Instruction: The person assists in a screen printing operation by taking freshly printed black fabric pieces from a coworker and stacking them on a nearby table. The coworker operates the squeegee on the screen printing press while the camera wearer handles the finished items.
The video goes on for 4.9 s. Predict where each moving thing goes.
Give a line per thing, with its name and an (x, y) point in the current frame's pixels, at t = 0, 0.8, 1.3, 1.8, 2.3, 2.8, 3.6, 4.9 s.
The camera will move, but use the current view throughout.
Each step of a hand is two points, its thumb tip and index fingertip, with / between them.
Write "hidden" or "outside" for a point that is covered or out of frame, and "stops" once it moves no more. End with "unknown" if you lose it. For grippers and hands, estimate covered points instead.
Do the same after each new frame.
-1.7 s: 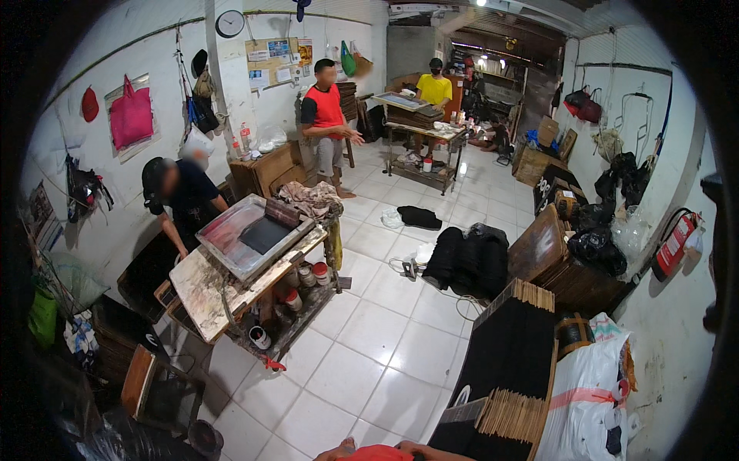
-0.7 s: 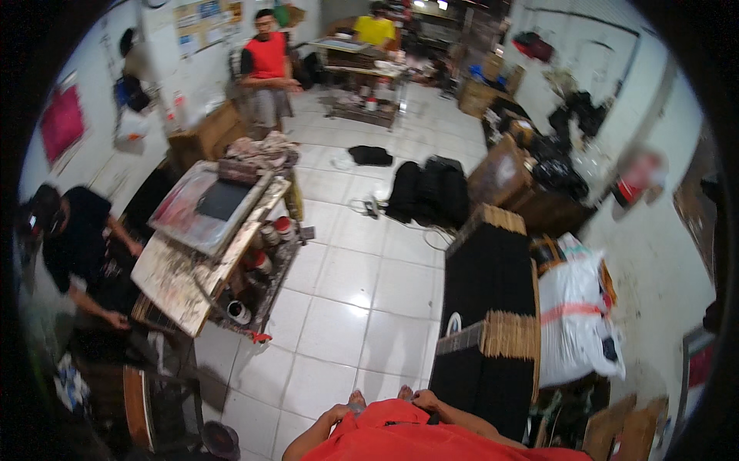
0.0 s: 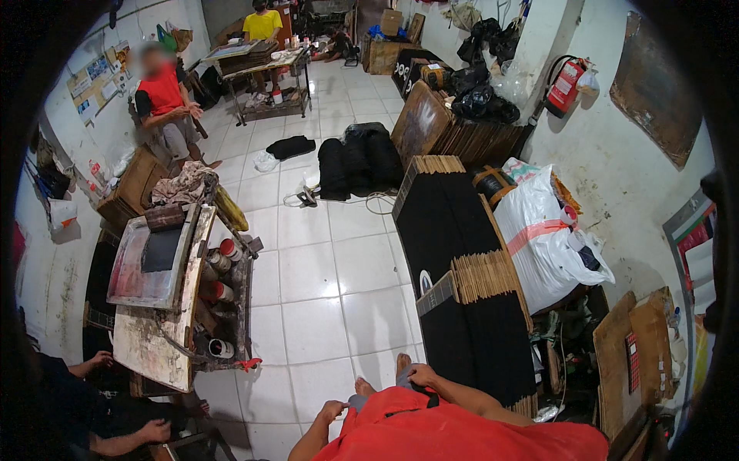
left hand: (350, 403)/(346, 408) (371, 377)/(368, 379) (359, 364)/(356, 367) (335, 362)/(328, 368) (336, 354)/(330, 362) (344, 354)/(340, 362) (346, 360)/(342, 367) (338, 362)/(335, 370)
right hand: (408, 378)/(409, 375) (415, 342)/(415, 339) (418, 338)/(419, 337) (395, 339)/(396, 338) (400, 338)/(400, 339) (408, 339)/(408, 339) (407, 337)/(408, 336) (403, 344)/(403, 343)

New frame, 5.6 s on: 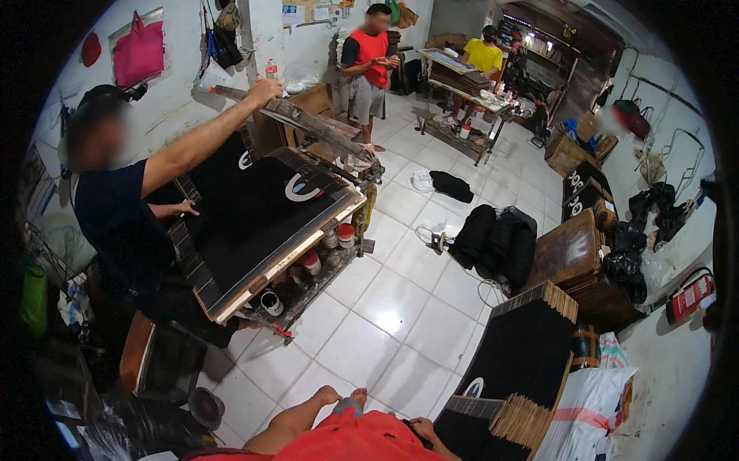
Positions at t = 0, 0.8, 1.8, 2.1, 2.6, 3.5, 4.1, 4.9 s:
board with printed black fabric: (260, 227) (260, 227) (260, 227) (260, 227) (260, 227) (260, 227) (260, 227) (255, 254)
left hand: (343, 400)/(334, 398) (359, 414)/(349, 415) (358, 416)/(349, 417) (357, 421)/(353, 426) (351, 427)/(349, 432) (348, 432)/(347, 436) (304, 400)/(303, 402) (219, 327)/(219, 330)
right hand: (411, 425)/(411, 422) (430, 423)/(427, 421) (428, 420)/(425, 420) (424, 397)/(424, 396) (394, 390)/(391, 389) (377, 391)/(377, 392) (422, 403)/(423, 403) (384, 413)/(385, 411)

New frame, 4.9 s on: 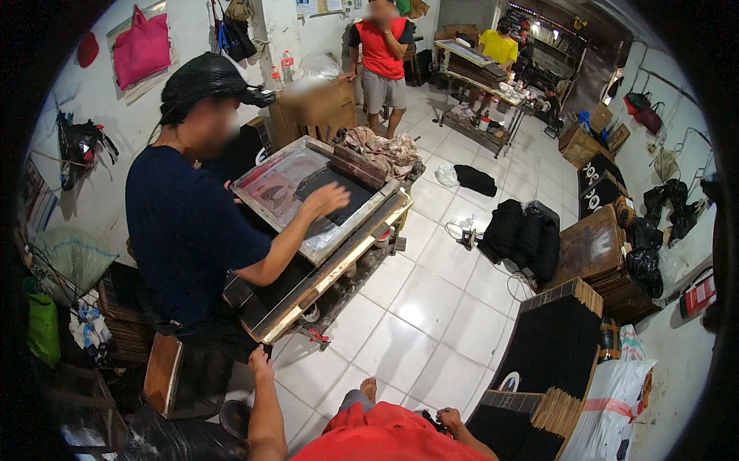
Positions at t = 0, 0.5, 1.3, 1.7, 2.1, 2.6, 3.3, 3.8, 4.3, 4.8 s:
board with printed black fabric: (296, 263) (302, 240) (399, 311) (505, 321) (577, 294) (537, 342) (507, 357) (526, 356) (527, 351) (532, 348)
left hand: (261, 345)/(260, 347) (244, 332)/(245, 335) (279, 323)/(266, 314) (452, 233)/(436, 199) (570, 163)/(547, 167) (571, 322)/(567, 298) (435, 367)/(436, 354) (422, 398)/(413, 394) (426, 409)/(420, 409) (437, 395)/(433, 394)
right hand: (437, 416)/(437, 414) (352, 328)/(353, 321) (446, 367)/(448, 353) (521, 433)/(527, 414) (521, 435)/(526, 413) (580, 378)/(602, 358) (527, 376)/(530, 377) (539, 375)/(541, 376) (548, 354)/(550, 356) (550, 352)/(552, 354)

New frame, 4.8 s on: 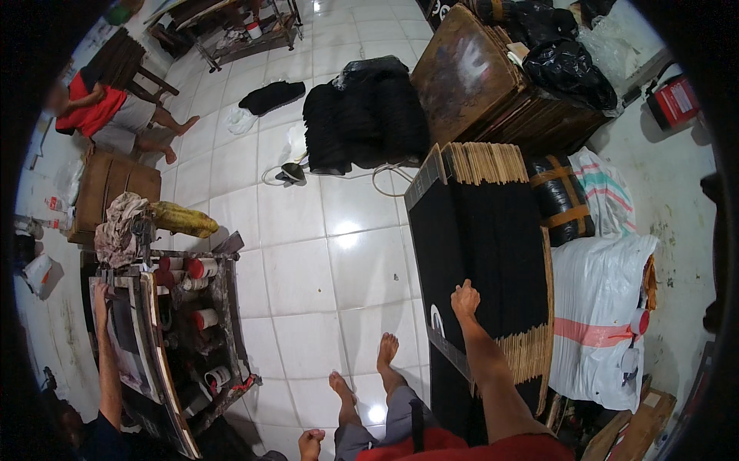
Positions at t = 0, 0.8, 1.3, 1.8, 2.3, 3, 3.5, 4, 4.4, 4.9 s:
board with printed black fabric: (144, 375) (144, 375) (144, 375) (144, 375) (144, 375) (144, 375) (148, 369) (141, 381) (201, 404) (302, 395)
left hand: (322, 433)/(320, 432) (320, 432)/(318, 431) (289, 422)/(288, 422) (290, 446)/(291, 446) (295, 460)/(296, 460) (228, 444)/(229, 446) (194, 449)/(198, 450) outside (175, 458)/(168, 454) (113, 426)/(92, 389)
right hand: (459, 287)/(464, 287) (451, 301)/(468, 291) (414, 430)/(427, 425) (401, 429)/(410, 423) (413, 443)/(417, 446) (337, 422)/(340, 418) (233, 421)/(237, 416) (157, 389)/(155, 386) outside/(243, 451) outside

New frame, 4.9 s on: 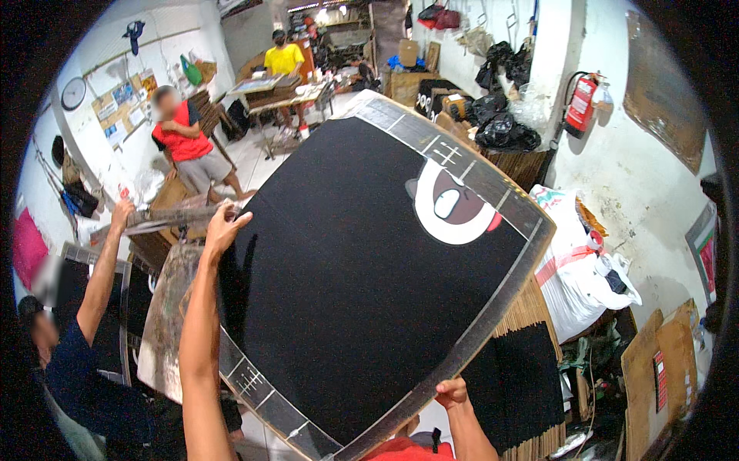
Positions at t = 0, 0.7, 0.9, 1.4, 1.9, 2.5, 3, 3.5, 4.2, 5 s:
board with printed black fabric: (369, 277) (403, 348) (408, 360) (417, 367) (467, 381) (471, 380) (474, 378) (476, 381) (467, 375) (467, 375)
left hand: (248, 215)/(235, 206) (400, 334)/(383, 310) (416, 381)/(413, 367) (371, 378)/(372, 362) (341, 445)/(331, 438) (347, 432)/(337, 428) (345, 437)/(336, 432) (349, 436)/(340, 432) (340, 440)/(334, 440) (334, 448)/(332, 451)
right hand: (440, 387)/(434, 366) (415, 429)/(419, 419) (430, 398)/(438, 386) (437, 395)/(441, 395) (470, 404)/(471, 403) (481, 400)/(484, 400) (487, 398)/(489, 397) (489, 394)/(495, 394) (450, 413)/(455, 409) (440, 407)/(444, 405)

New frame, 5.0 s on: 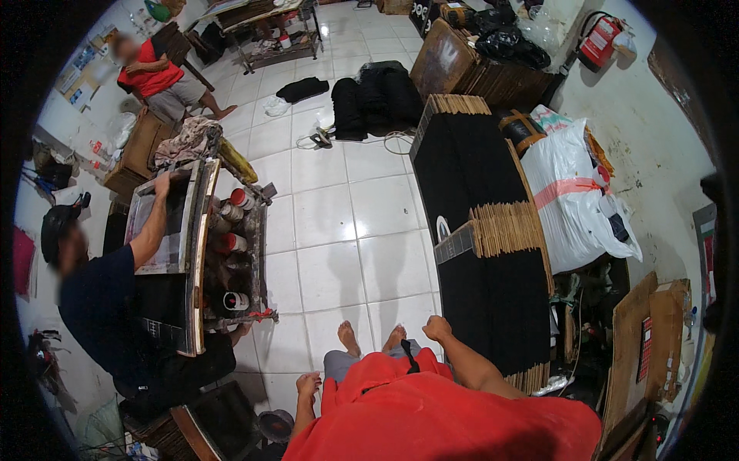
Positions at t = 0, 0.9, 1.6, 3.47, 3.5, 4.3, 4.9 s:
board with printed black fabric: (164, 292) (164, 292) (164, 292) (148, 257) (147, 257) (291, 195) (371, 118)
left hand: (318, 372)/(317, 375) (320, 372)/(321, 376) (238, 359)/(239, 362) (178, 360)/(179, 361) (177, 359)/(178, 360) (194, 210)/(179, 200) (231, 57)/(225, 70)
right hand: (426, 329)/(429, 326) (421, 324)/(424, 325) (396, 312)/(396, 315) (184, 260)/(183, 259) (184, 260)/(182, 258) (396, 302)/(387, 277) (421, 304)/(415, 292)

